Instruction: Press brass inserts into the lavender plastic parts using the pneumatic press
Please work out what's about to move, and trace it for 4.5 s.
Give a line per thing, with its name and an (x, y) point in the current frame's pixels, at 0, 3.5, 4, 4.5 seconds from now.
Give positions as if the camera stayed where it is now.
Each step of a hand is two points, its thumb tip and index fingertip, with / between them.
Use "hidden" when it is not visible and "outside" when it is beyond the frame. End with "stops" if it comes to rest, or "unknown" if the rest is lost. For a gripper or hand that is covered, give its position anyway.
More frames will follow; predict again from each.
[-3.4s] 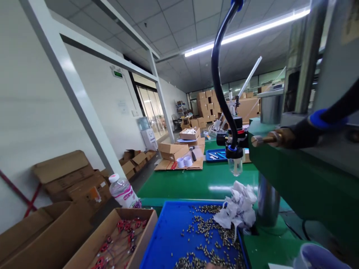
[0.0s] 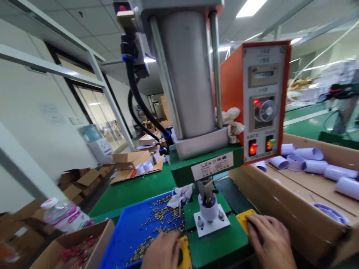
lavender plastic cup: (349, 187) (210, 204) stops
right hand: (247, 226)/(243, 218) (209, 214)/(201, 190) (206, 215)/(204, 195) (254, 224)/(249, 217)

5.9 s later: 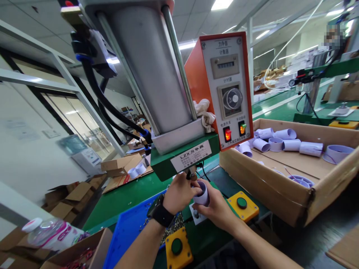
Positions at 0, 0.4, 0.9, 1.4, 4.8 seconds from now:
lavender plastic cup: (292, 146) (292, 146) (292, 146) (292, 146) (296, 130)
right hand: (196, 206)/(193, 183) (196, 206)/(193, 183) (208, 206)/(203, 186) (242, 210)/(238, 204) (300, 137)/(287, 131)

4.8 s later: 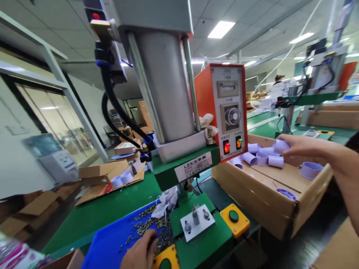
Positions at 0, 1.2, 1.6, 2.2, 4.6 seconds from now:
lavender plastic cup: (281, 147) (193, 209) stops
right hand: (284, 153)/(273, 147) (192, 221)/(192, 195) (234, 221)/(227, 214) (197, 222)/(196, 188) (217, 209)/(211, 203)

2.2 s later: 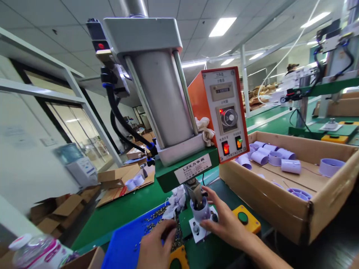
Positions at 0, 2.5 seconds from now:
left hand: (174, 230)/(177, 226) (176, 245)/(183, 244)
right hand: (205, 222)/(202, 189) (224, 209)/(219, 204)

